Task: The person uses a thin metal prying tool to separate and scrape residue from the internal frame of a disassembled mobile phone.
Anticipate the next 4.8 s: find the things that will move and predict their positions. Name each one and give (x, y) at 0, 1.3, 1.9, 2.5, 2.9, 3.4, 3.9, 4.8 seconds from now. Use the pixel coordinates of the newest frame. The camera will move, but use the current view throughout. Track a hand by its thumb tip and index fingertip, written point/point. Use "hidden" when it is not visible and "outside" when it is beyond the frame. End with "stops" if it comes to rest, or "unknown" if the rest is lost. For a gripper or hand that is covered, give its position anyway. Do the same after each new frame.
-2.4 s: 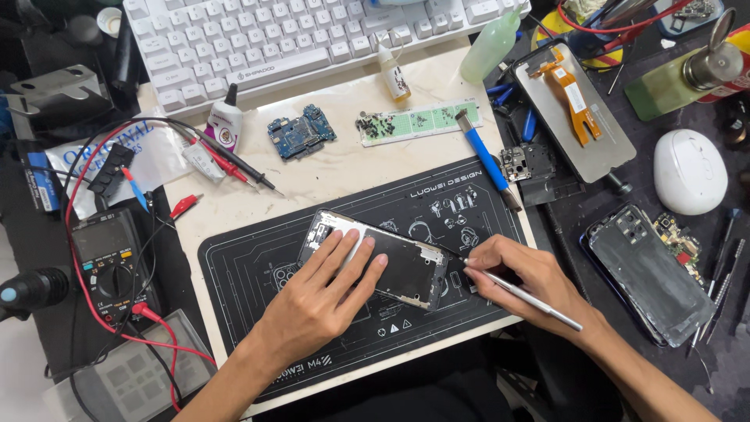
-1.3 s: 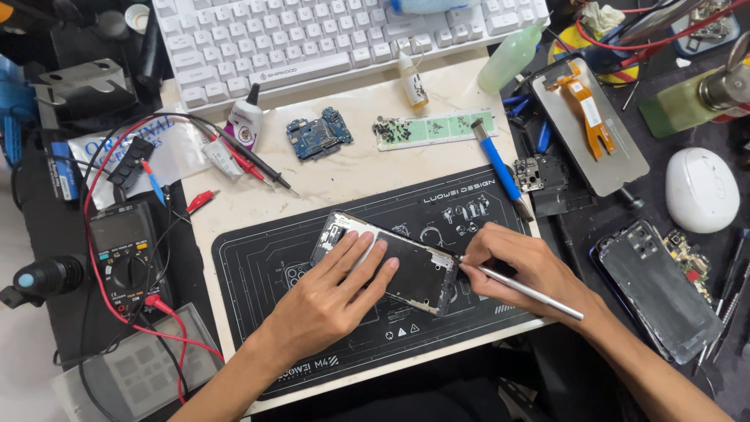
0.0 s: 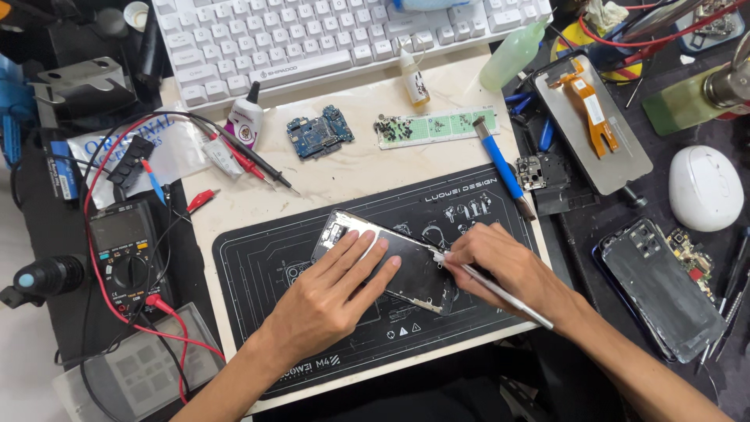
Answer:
black and silver phone frame: (386, 263) (376, 301) (350, 299) (364, 302) (367, 307) stops
thin silver metal prying tool: (489, 285) (435, 289) (479, 285) (463, 297) (462, 297) (452, 300) stops
left hand: (365, 287)/(392, 256) (379, 364)/(359, 246) (353, 351)/(326, 281) (375, 357)/(362, 291) (386, 357)/(366, 294) (384, 362)/(366, 293) (380, 363)/(363, 297) (378, 365)/(363, 296)
right hand: (451, 277)/(451, 262) (405, 348)/(389, 249) (457, 276)/(459, 261) (430, 284)/(439, 272) (425, 283)/(432, 269) (420, 284)/(429, 270) (416, 289)/(429, 273) (412, 291)/(425, 273)

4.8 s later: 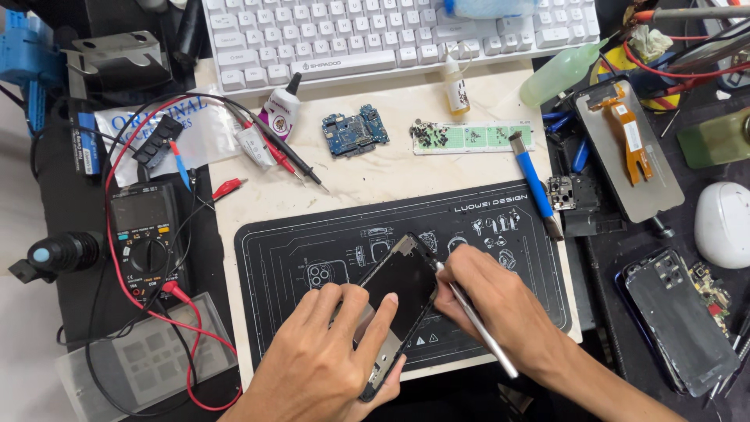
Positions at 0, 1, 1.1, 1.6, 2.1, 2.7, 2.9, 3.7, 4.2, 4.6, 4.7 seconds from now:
black and silver phone frame: (384, 313) (379, 310) (370, 305) (355, 287) (369, 279) (391, 287) (388, 288) (422, 323) (431, 322) (442, 320) (444, 322)
thin silver metal prying tool: (471, 311) (479, 294) (480, 286) (496, 278) (506, 310) (498, 299) (494, 301) (500, 273) (507, 255) (527, 243) (514, 247)
left hand: (396, 371)/(386, 299) (391, 368)/(380, 300) (373, 365)/(371, 296) (336, 337)/(354, 280) (376, 332)/(369, 264) (407, 340)/(383, 272) (402, 343)/(381, 271) (402, 364)/(417, 318) (407, 372)/(436, 327) (416, 366)/(449, 328) (418, 362)/(451, 326)
right hand: (434, 298)/(449, 281) (439, 287)/(451, 268) (439, 284)/(446, 266) (459, 268)/(468, 254) (467, 289)/(477, 275) (457, 280)/(467, 270) (455, 284)/(462, 272) (472, 264)/(465, 246) (461, 246)/(464, 235) (479, 231)/(480, 229) (474, 232)/(476, 224)

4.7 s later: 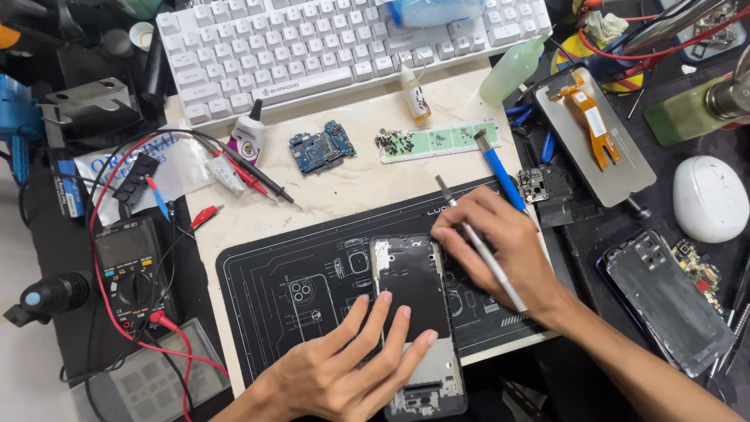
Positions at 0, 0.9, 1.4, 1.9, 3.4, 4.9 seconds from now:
black and silver phone frame: (416, 325) (391, 270) (393, 265) (388, 257) (369, 248) (370, 253)
thin silver metal prying tool: (480, 245) (503, 269) (496, 301) (499, 327) (487, 336) (490, 340)
left hand: (393, 366)/(422, 328) (383, 305)/(404, 267) (394, 289)/(411, 259) (383, 287)/(404, 250) (367, 279)/(388, 252) (375, 285)/(400, 257)
right hand: (441, 233)/(443, 226) (473, 245)/(464, 225) (463, 291)/(474, 274) (465, 303)/(475, 296) (451, 311)/(461, 303) (456, 306)/(467, 301)

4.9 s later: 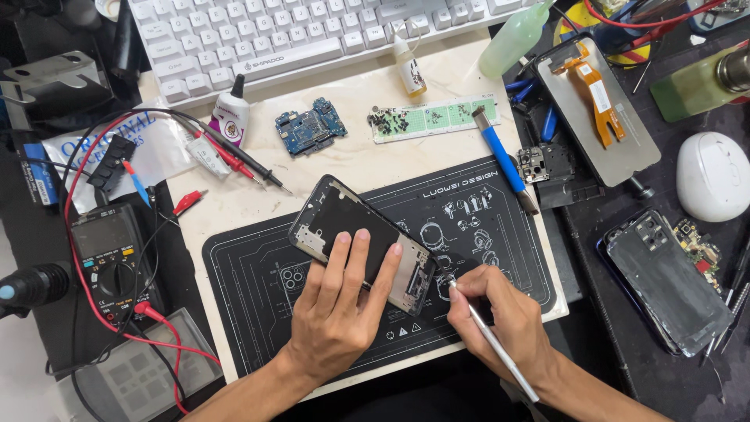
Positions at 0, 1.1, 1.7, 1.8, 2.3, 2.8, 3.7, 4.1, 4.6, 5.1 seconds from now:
left hand: (369, 276)/(395, 247) (370, 272)/(392, 242) (364, 266)/(390, 236) stops

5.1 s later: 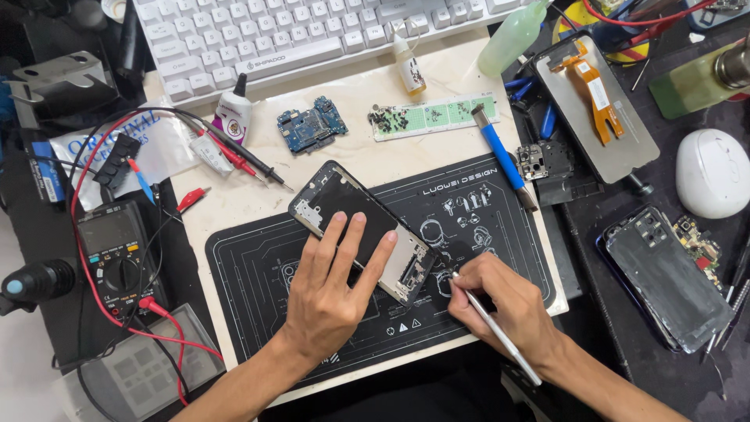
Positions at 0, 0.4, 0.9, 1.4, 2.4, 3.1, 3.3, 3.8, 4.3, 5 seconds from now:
black and silver phone frame: (364, 233) (364, 233) (364, 239) (363, 233) (363, 232) (372, 251) stops
thin silver metal prying tool: (489, 320) (493, 325) (490, 327) (490, 322) (490, 319) (480, 318) (457, 291) (445, 274) (440, 270) (437, 271)
left hand: (364, 261)/(392, 232) (363, 260)/(392, 233) (371, 273)/(394, 244) (366, 261)/(389, 232) (370, 262)/(391, 230) (368, 277)/(394, 248) (368, 279)/(392, 248) (369, 278)/(385, 247) stops
right hand: (451, 290)/(463, 285) (450, 293)/(462, 290) (448, 293)/(461, 287) (449, 295)/(460, 288) (448, 295)/(462, 287) (446, 300)/(448, 282) (426, 282)/(429, 261) (409, 264)/(416, 244) (406, 261)/(412, 244) (402, 262)/(409, 245)

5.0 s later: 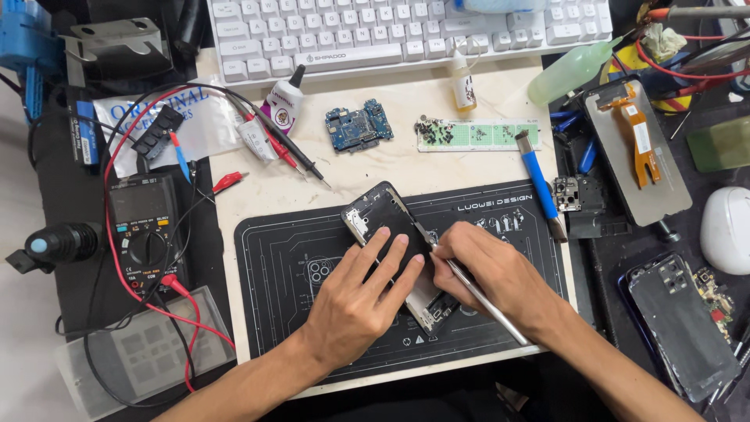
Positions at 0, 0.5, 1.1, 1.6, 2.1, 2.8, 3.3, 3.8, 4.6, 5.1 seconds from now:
thin silver metal prying tool: (471, 285) (463, 280) (477, 316) (498, 340) (511, 344) (502, 332) (505, 334) (504, 335) (496, 316) (490, 313)
left hand: (397, 285)/(416, 254) (396, 282)/(414, 255) (396, 285)/(414, 255) (397, 279)/(417, 252) (396, 278)/(420, 252) (394, 275)/(420, 251) (394, 278)/(420, 252) (392, 277)/(420, 253) (402, 293)/(424, 267) (400, 294)/(419, 266)
right hand: (435, 272)/(446, 256) (435, 268)/(440, 252) (455, 307)/(452, 298) (468, 319)/(475, 305) (477, 316)/(491, 307) (470, 317)/(482, 300) (473, 313)/(483, 302) (468, 314)/(480, 303) (463, 307)/(471, 288) (451, 297)/(463, 283)

